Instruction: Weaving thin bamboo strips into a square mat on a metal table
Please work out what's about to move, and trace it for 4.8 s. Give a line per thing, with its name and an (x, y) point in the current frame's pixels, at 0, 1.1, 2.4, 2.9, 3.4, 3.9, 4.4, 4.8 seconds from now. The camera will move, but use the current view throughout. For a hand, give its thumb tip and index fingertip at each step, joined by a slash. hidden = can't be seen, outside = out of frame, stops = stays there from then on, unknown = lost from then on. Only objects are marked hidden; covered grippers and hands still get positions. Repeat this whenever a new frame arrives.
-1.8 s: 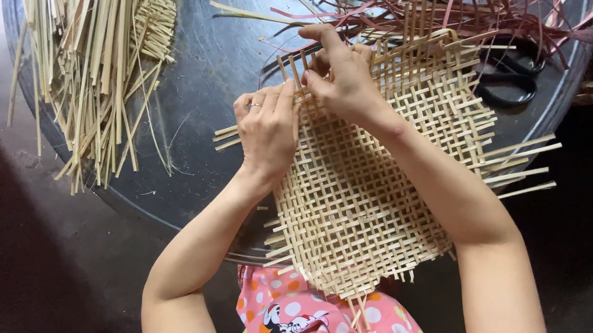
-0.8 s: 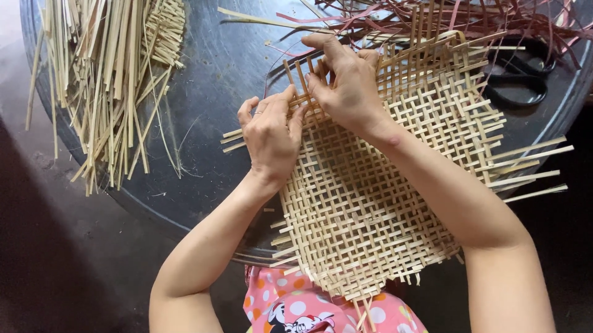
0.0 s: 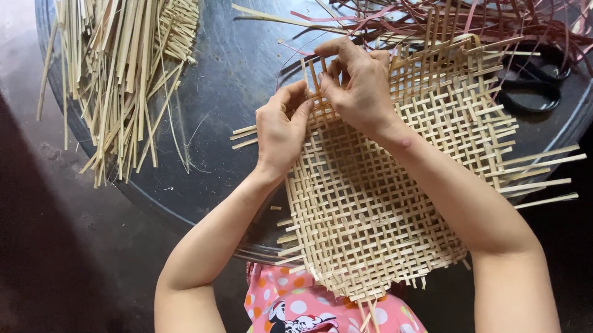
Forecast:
left hand: (312, 101)/(307, 82) (321, 90)/(322, 85) (313, 91)/(317, 91) (310, 92)/(317, 92) (313, 92)/(315, 95) (321, 91)/(322, 92) (327, 87)/(329, 81) (323, 90)/(329, 85)
right hand: (321, 75)/(315, 57) (323, 75)/(316, 59) (332, 74)/(341, 71) (333, 68)/(334, 66) (334, 88)/(337, 88) (345, 74)/(331, 69) (337, 67)/(327, 62) (345, 73)/(336, 70)

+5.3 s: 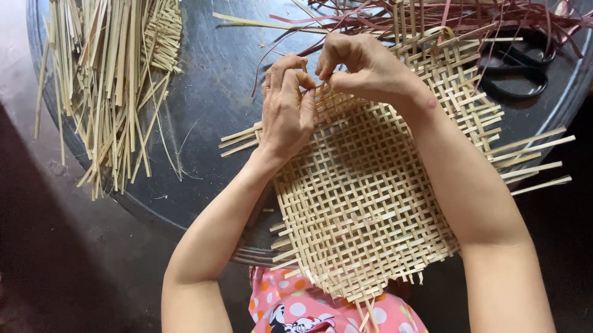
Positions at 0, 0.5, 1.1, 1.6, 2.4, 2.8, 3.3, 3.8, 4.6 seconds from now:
left hand: (310, 93)/(311, 87) (305, 89)/(313, 88) (303, 82)/(305, 66) (304, 83)/(296, 58) (302, 90)/(305, 60) (282, 79)/(283, 76) (298, 86)/(296, 78) (294, 89)/(298, 80) (294, 96)/(307, 82)
right hand: (339, 81)/(325, 80) (321, 75)/(308, 62) (322, 78)/(319, 72) (320, 78)/(312, 70) (321, 83)/(305, 63) (321, 77)/(308, 45) (313, 77)/(306, 47) (316, 77)/(314, 61) (316, 78)/(313, 65)

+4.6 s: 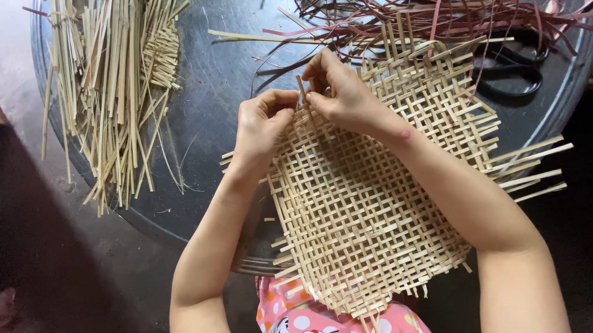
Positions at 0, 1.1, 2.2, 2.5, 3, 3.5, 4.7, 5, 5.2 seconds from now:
left hand: (289, 111)/(302, 98) (301, 93)/(302, 95) (297, 100)/(302, 106) (301, 108)/(303, 102) (306, 110)/(300, 107) (304, 110)/(300, 110) (310, 93)/(308, 96) (308, 98)/(311, 100) (306, 100)/(306, 104)
right hand: (310, 94)/(306, 81) (309, 88)/(305, 83) (313, 90)/(314, 88) (314, 89)/(316, 90) (312, 86)/(319, 90) (310, 89)/(318, 99) (311, 80)/(312, 82) (314, 82)/(312, 81) (309, 88)/(311, 83)

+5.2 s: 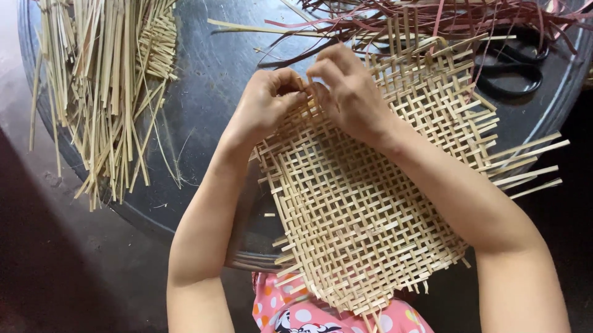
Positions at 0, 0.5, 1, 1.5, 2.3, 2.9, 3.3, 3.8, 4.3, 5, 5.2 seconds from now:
left hand: (305, 96)/(305, 100) (305, 101)/(300, 98) (299, 106)/(301, 107) (305, 112)/(300, 111) (302, 107)/(299, 107) (301, 110)/(305, 104) (304, 108)/(310, 100) (302, 105)/(302, 107) (302, 108)/(302, 108) (295, 112)/(296, 113) (298, 112)/(300, 101)
right hand: (309, 84)/(311, 79) (314, 83)/(319, 84) (318, 88)/(324, 93) (321, 93)/(326, 96) (318, 89)/(322, 101) (316, 94)/(316, 100) (314, 92)/(313, 91) (314, 92)/(320, 100) (316, 95)/(318, 101) (316, 86)/(319, 90) (314, 89)/(320, 93)

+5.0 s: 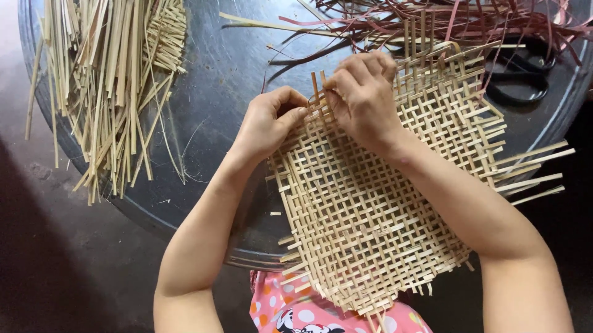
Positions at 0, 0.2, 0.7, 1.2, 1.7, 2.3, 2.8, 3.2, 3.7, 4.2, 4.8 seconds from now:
left hand: (306, 111)/(306, 112) (308, 111)/(311, 100) (307, 101)/(315, 96) (317, 102)/(321, 97) (313, 111)/(319, 98) (306, 112)/(311, 111) (306, 116)/(313, 110) (311, 116)/(315, 111) (311, 107)/(313, 102) (310, 107)/(313, 102) (314, 101)/(316, 94)
right hand: (328, 85)/(331, 89) (325, 88)/(331, 92) (332, 93)/(334, 99) (327, 81)/(333, 78) (323, 81)/(334, 99) (311, 108)/(314, 100) (310, 107)/(319, 104) (320, 103)/(326, 102) (316, 100)/(323, 101) (311, 100)/(318, 101) (331, 86)/(330, 83)

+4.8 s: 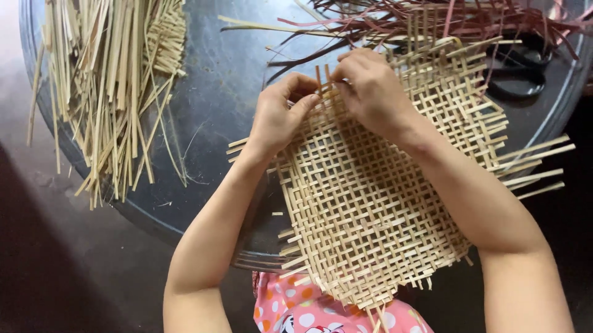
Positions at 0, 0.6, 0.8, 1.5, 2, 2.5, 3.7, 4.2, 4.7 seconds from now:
woven bamboo mat: (382, 172) (385, 174) (385, 174) (384, 173) (383, 174) (384, 174) (401, 178) stops
left hand: (318, 98)/(320, 90) (315, 102)/(320, 103) (316, 101)/(324, 101) (304, 106)/(307, 101) (313, 107)/(310, 112) (325, 106)/(311, 116) (296, 87)/(302, 85) (298, 90)/(304, 91) (289, 83)/(295, 85)
right hand: (335, 83)/(334, 80) (332, 98)/(337, 96) (324, 93)/(334, 95) (322, 93)/(334, 96) (322, 93)/(332, 95) (323, 93)/(330, 99) unknown

